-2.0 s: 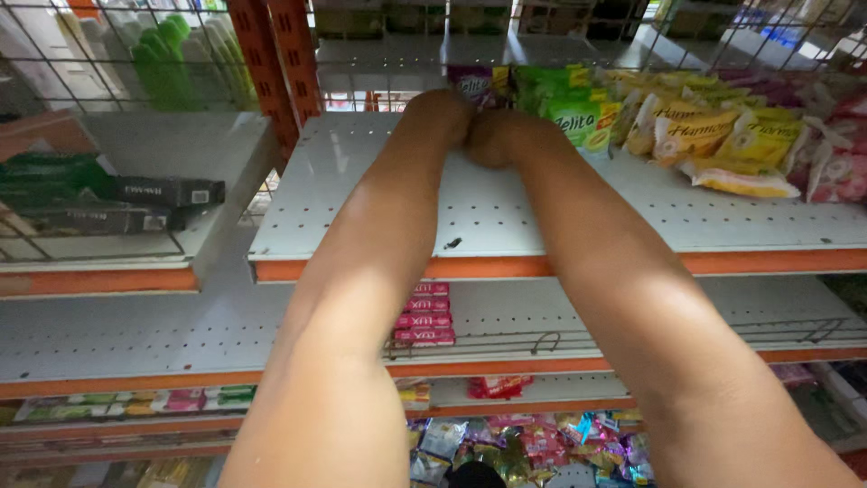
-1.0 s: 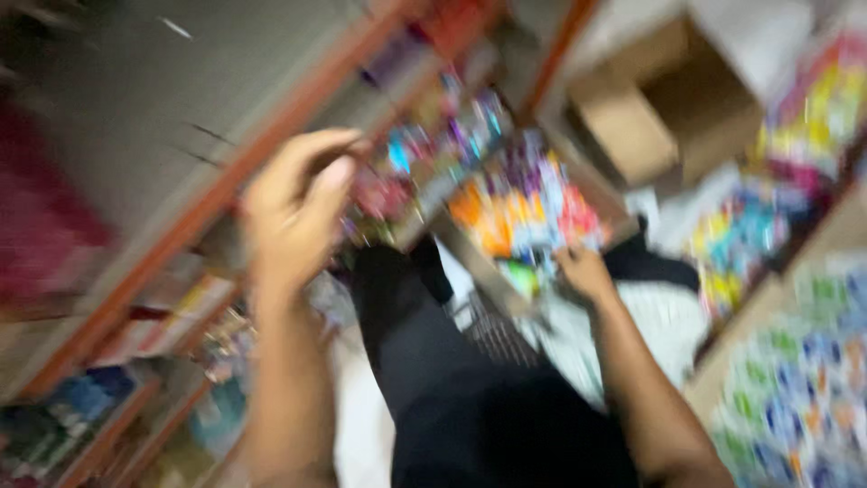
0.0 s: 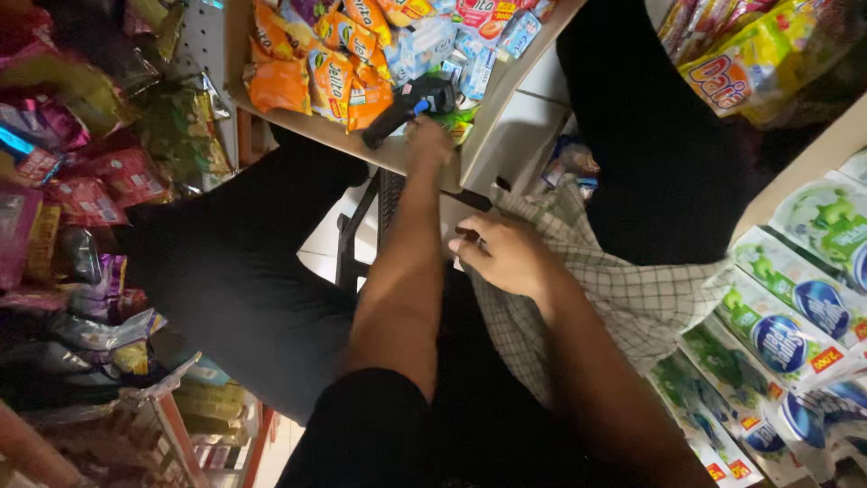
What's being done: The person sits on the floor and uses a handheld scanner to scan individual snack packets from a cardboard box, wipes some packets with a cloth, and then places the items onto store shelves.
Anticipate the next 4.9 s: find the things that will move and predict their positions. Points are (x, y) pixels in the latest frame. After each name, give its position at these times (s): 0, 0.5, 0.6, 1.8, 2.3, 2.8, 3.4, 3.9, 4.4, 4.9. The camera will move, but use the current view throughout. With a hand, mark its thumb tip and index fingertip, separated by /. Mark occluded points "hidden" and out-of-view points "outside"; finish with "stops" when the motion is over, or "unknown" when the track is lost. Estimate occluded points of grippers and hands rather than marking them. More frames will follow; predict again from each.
green Jelita packet: (457, 126) (457, 151) (461, 151) outside outside (415, 409) (390, 423) (362, 449) outside (356, 480)
white checkered cloth: (603, 298) (603, 298) (603, 298) (582, 350) (585, 288) (575, 297) (628, 347) (624, 334) (614, 339) (606, 343)
left hand: (441, 135)/(416, 116) (455, 160)/(451, 166) (459, 162)/(456, 161) (461, 272)/(465, 271) (452, 262)/(455, 262) (497, 269)/(495, 268) (460, 257)/(464, 255) (456, 262)/(456, 263) (461, 277)/(463, 273) (473, 285)/(473, 258)
right hand: (453, 244)/(462, 228) (454, 249)/(464, 235) (460, 240)/(473, 231) (516, 269)/(523, 247) (592, 217)/(585, 208) (643, 228)/(614, 199) (508, 279)/(511, 248) (574, 248)/(565, 239) (525, 261)/(521, 250) (514, 254)/(509, 246)

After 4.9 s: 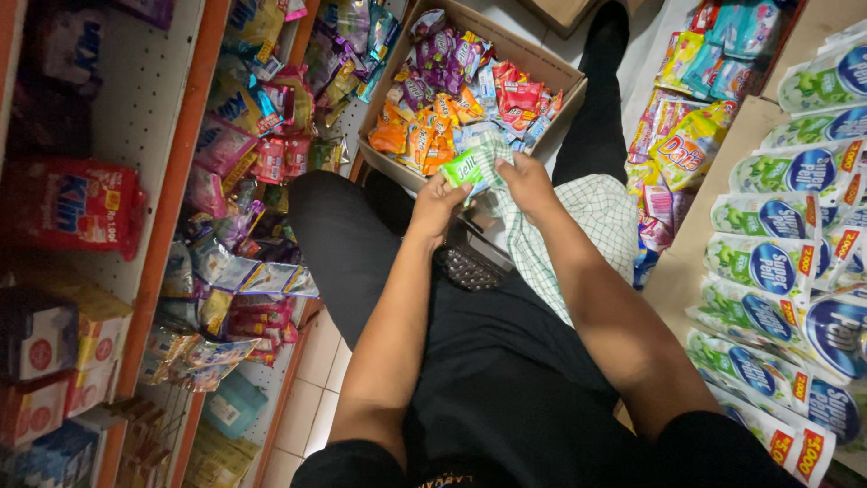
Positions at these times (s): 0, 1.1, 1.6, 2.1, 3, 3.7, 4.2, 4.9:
green Jelita packet: (466, 172) (481, 182) (476, 185) (468, 209) (468, 207) (476, 208) (474, 208) (474, 223)
white checkered cloth: (558, 228) (563, 225) (558, 231) (556, 238) (552, 246) stops
left hand: (469, 186)/(468, 170) (480, 198)/(479, 183) (471, 190)/(470, 179) (463, 186)/(463, 176) (480, 213)/(473, 189) (486, 223)/(483, 198) (482, 221)/(481, 205) (483, 227)/(482, 213)
right hand: (498, 162)/(492, 163) (506, 148)/(498, 163) (498, 165)/(490, 168) (476, 192)/(473, 194) (481, 184)/(476, 186) (492, 177)/(488, 179) (492, 178)/(490, 182) (488, 193)/(485, 194)

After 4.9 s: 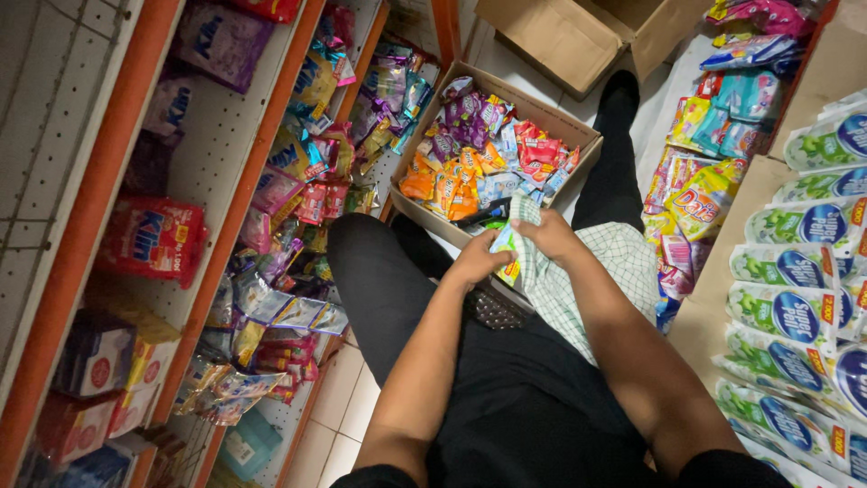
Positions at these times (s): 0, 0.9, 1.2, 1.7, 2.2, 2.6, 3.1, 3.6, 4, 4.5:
green Jelita packet: (505, 252) (505, 234) (502, 232) (501, 241) (497, 244) (495, 241) (497, 249) stops
left hand: (514, 255)/(512, 242) (505, 238)/(497, 224) (499, 230)/(492, 218) (494, 229)/(484, 216) (496, 230)/(486, 218) (494, 232)/(484, 222) (504, 240)/(495, 226) (509, 245)/(503, 229) (513, 254)/(505, 234) (505, 242)/(501, 231)

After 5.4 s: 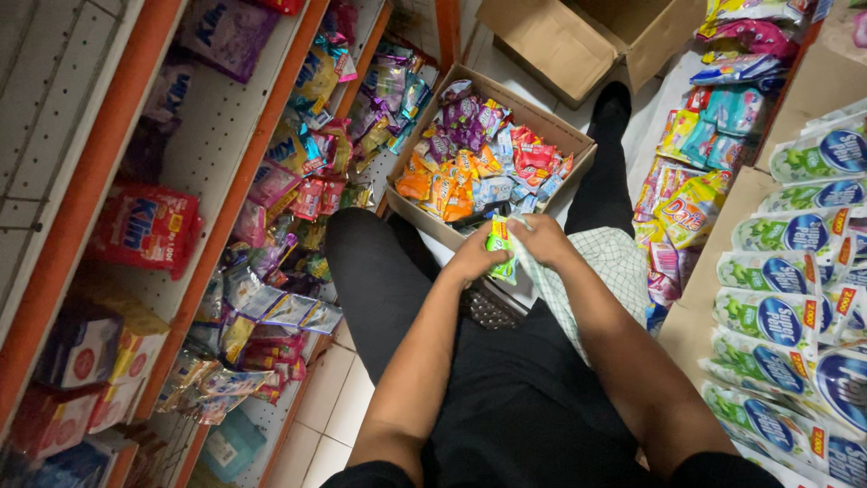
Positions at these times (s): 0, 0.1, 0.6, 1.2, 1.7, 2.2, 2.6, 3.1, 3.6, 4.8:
green Jelita packet: (500, 249) (500, 249) (502, 238) (500, 243) (499, 236) (500, 234) (499, 233) (494, 226) (491, 229) (497, 246)
left hand: (511, 256)/(511, 228) (510, 257)/(510, 224) (509, 250)/(499, 226) (508, 246)/(502, 227) (504, 236)/(493, 220) (505, 235)/(498, 225) (500, 234)/(494, 219) (498, 230)/(493, 211) (495, 231)/(492, 216) (507, 249)/(499, 230)

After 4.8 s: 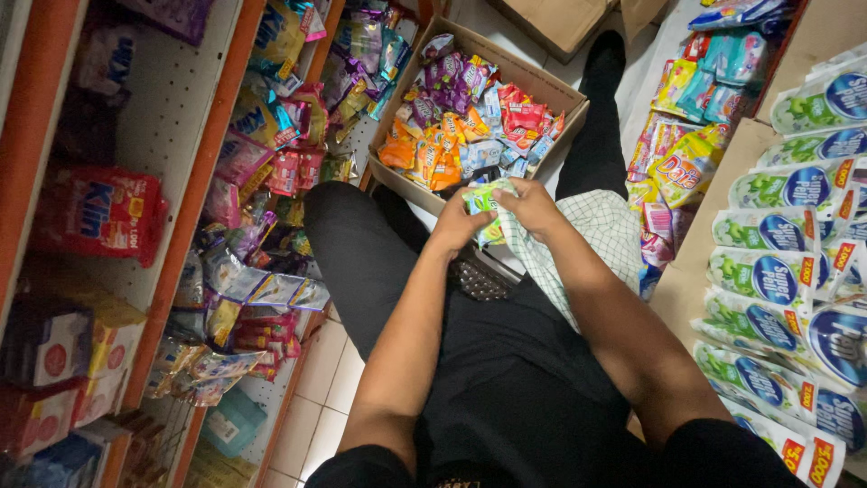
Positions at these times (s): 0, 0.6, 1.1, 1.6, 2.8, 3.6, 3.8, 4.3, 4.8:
green Jelita packet: (485, 213) (489, 225) (489, 225) (488, 218) (484, 217) (492, 203) (481, 197) stops
white checkered cloth: (568, 241) (568, 237) (570, 238) (571, 239) (565, 233) (571, 227) stops
left hand: (495, 216)/(487, 196) (492, 222)/(488, 197) (493, 220)/(486, 196) (493, 215)/(480, 183) (494, 215)/(478, 176) (491, 203)/(483, 183) (485, 191)/(477, 178) (473, 178)/(467, 167) (488, 203)/(472, 173)
right hand: (494, 193)/(489, 193) (496, 194)/(494, 195) (495, 198)/(495, 199) (500, 191)/(500, 194) (493, 189)/(499, 196) (503, 167)/(501, 170) (501, 176)/(493, 166) (494, 180)/(490, 176) (497, 183)/(492, 179)

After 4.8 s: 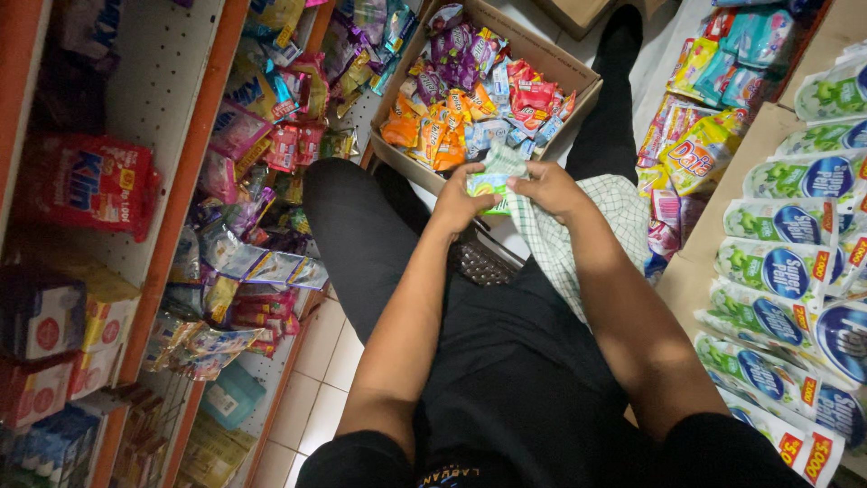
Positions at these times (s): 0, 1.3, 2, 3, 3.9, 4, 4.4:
green Jelita packet: (490, 191) (487, 201) (489, 204) (491, 199) (490, 209) (489, 214) (493, 206)
left hand: (498, 200)/(484, 169) (499, 206)/(486, 177) (501, 209)/(484, 176) (498, 197)/(494, 188) (502, 216)/(496, 199) (503, 222)/(495, 202) (499, 213)/(487, 192)

